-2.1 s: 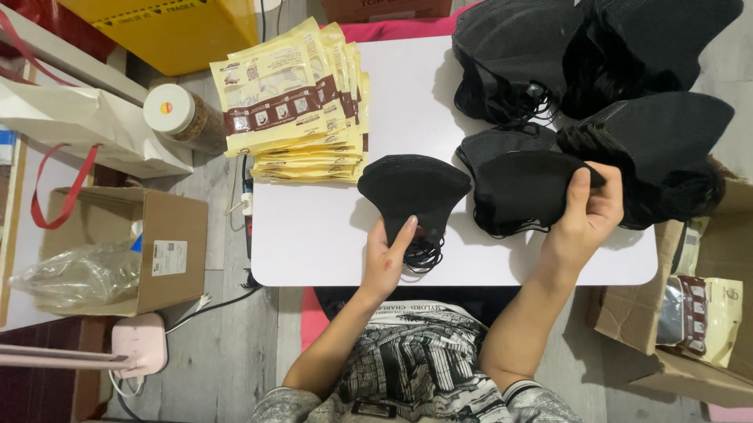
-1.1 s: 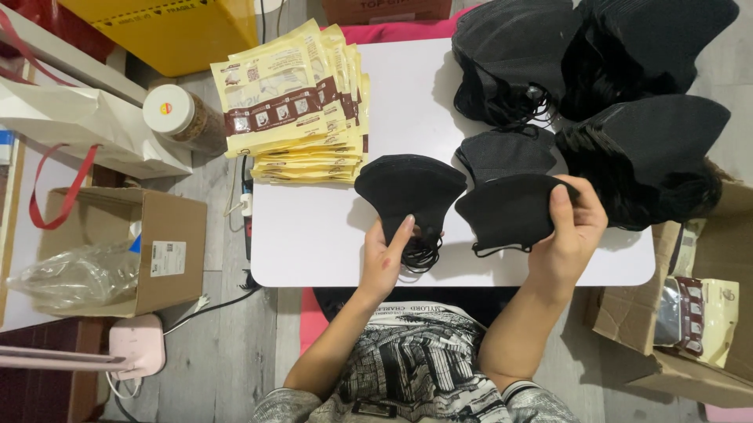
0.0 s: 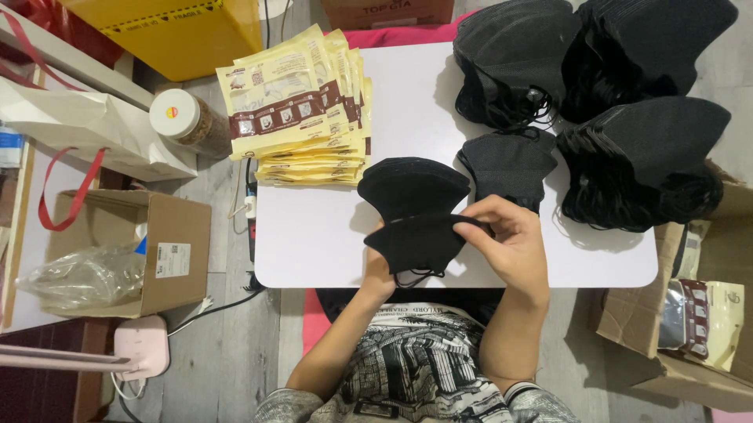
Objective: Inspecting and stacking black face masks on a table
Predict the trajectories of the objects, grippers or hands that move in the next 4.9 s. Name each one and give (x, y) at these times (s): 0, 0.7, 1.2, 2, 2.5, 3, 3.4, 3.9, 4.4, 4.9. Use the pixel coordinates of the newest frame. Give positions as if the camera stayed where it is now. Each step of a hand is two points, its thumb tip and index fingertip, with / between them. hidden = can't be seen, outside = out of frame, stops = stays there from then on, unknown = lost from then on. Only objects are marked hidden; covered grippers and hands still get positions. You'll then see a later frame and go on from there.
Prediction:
stack of black face masks: (413, 188) (414, 198) (413, 207) (413, 213) (417, 220) (418, 224) (420, 223) (410, 223) (418, 223) (424, 217)
black face mask: (419, 242) (415, 210) (414, 211) hidden hidden hidden hidden hidden hidden hidden
left hand: (414, 231)/(409, 235) (407, 228)/(410, 221) (410, 228)/(413, 222) (401, 235)/(409, 222) (408, 213)/(414, 174) (393, 208)/(411, 203) (405, 208)/(425, 201) (399, 200)/(421, 200) (424, 234)/(425, 209) (437, 237)/(446, 222)
right hand: (455, 225)/(458, 218) (454, 195)/(468, 198) (447, 189)/(465, 199) (442, 194)/(468, 178) (444, 208)/(468, 187) (445, 206)/(444, 195) (443, 201)/(441, 194) (435, 209)/(432, 198) (448, 203)/(444, 197) (455, 195)/(453, 190)

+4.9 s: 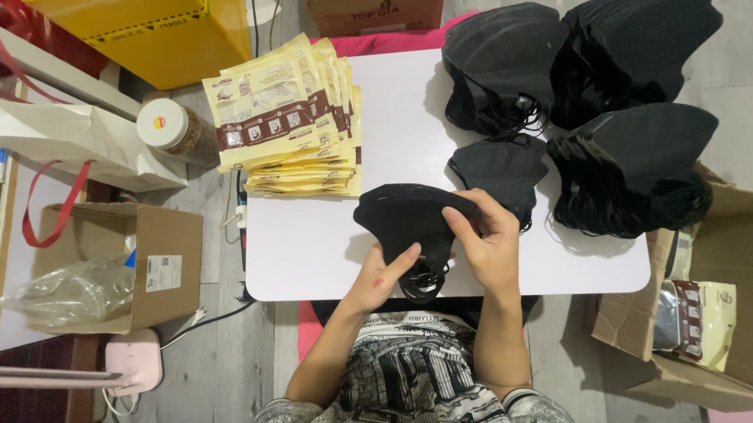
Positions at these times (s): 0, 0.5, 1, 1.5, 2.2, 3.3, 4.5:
stack of black face masks: (414, 228) (418, 222) (408, 215) stops
black face mask: hidden (493, 171) (493, 171) (493, 171) (493, 171) (496, 176) (514, 198)
left hand: (428, 247)/(437, 232) (429, 242)/(427, 238) (417, 228)/(410, 221) (420, 229)/(413, 222) (420, 226)/(413, 220) (419, 229)/(412, 216) (413, 225)/(402, 206)
right hand: (445, 204)/(442, 200) (451, 202)/(451, 192) (488, 188)/(512, 165) (508, 179)/(522, 160) (492, 187)/(520, 152) (513, 175)/(531, 164) (567, 186)/(557, 189)

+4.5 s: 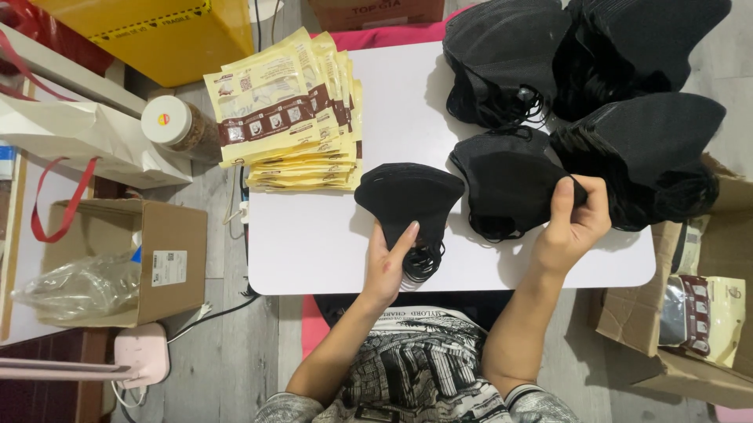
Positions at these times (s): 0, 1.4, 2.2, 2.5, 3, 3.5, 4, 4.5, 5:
black face mask: (518, 192) (468, 236) (422, 229) (419, 226) (418, 217) (417, 219) hidden hidden hidden
left hand: (416, 219)/(405, 201) (419, 224)/(408, 203) (413, 259)/(400, 228) (414, 249)/(400, 216) (422, 243)/(409, 217) (416, 241)/(405, 215) (414, 243)/(403, 218) (411, 247)/(405, 220) (407, 246)/(401, 217)
right hand: (572, 179)/(562, 182) (524, 217)/(509, 219) (457, 226)/(457, 224) (456, 220)/(458, 219) (453, 207)/(469, 207) (450, 203)/(474, 188) (450, 207)/(477, 184) (452, 207)/(469, 174) (453, 209)/(465, 179)

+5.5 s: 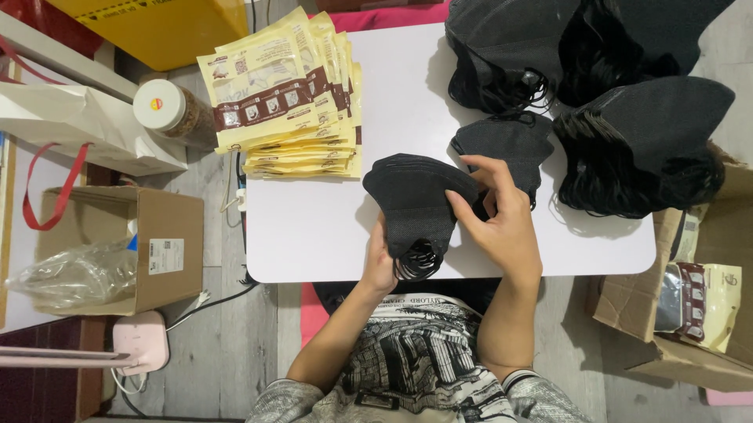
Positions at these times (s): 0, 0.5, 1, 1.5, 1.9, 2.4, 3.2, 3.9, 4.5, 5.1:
left hand: (404, 230)/(398, 203) (406, 226)/(402, 197) (416, 230)/(406, 198) (417, 221)/(411, 195) (413, 222)/(408, 194) (414, 220)/(413, 196) (429, 229)/(418, 200) (431, 227)/(421, 201) (426, 224)/(416, 202) (437, 225)/(427, 200)
right hand: (453, 192)/(466, 162) (452, 192)/(465, 163) (453, 192)/(466, 162) (455, 191)/(470, 160) (452, 195)/(469, 160) (450, 199)/(467, 162) (448, 198)/(461, 166) (451, 196)/(466, 165) (488, 172)/(492, 159) (510, 157)/(512, 153)

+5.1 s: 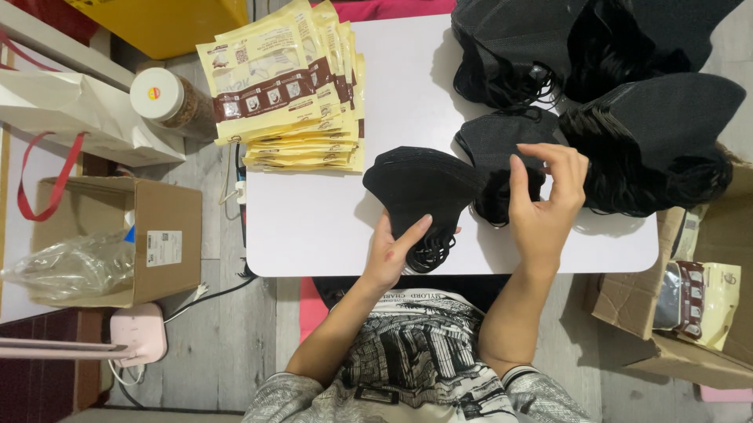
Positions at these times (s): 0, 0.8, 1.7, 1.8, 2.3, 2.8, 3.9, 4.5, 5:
right hand: (517, 153)/(520, 149) (507, 156)/(522, 138) (494, 162)/(516, 135) (498, 161)/(514, 135) (496, 164)/(517, 134) (494, 166)/(517, 134) (496, 161)/(521, 129) (500, 161)/(519, 131) (508, 161)/(513, 149)

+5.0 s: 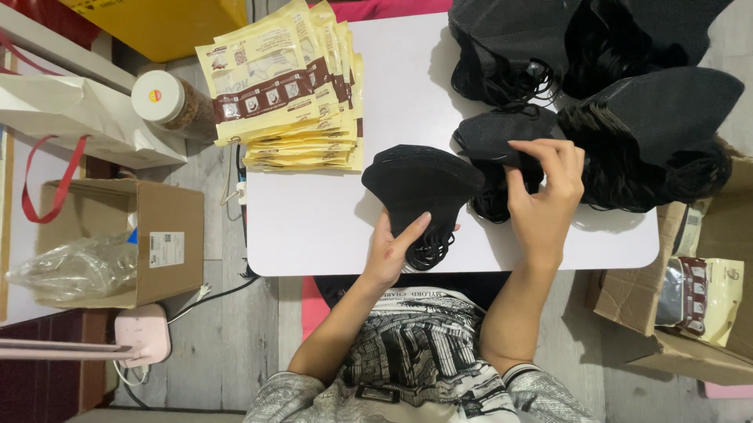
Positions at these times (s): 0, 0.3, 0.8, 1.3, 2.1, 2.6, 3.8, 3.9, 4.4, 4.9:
stack of black face masks: (421, 194) (422, 194) (420, 194) (419, 194) (420, 183) (423, 188) (420, 178) (420, 179) (420, 195) (420, 197)
black face mask: (500, 150) (502, 159) (521, 182) (529, 208) (456, 232) (437, 248) (423, 214) (423, 212) (419, 198) (418, 201)
left hand: (443, 219)/(432, 194) (443, 219)/(432, 194) (428, 218)/(423, 195) (426, 219)/(419, 192) (420, 220)/(413, 194) (442, 201)/(416, 208) (428, 231)/(410, 202) (427, 236)/(408, 202) (427, 232)/(408, 210) (421, 230)/(405, 216)
right hand: (507, 158)/(511, 146) (515, 158)/(525, 140) (539, 168)/(556, 169) (570, 196)/(573, 196) (489, 214)/(480, 203) (460, 227)/(458, 225) (451, 201)/(454, 201) (452, 193)/(459, 196) (448, 180)/(466, 194) (443, 176)/(478, 176)

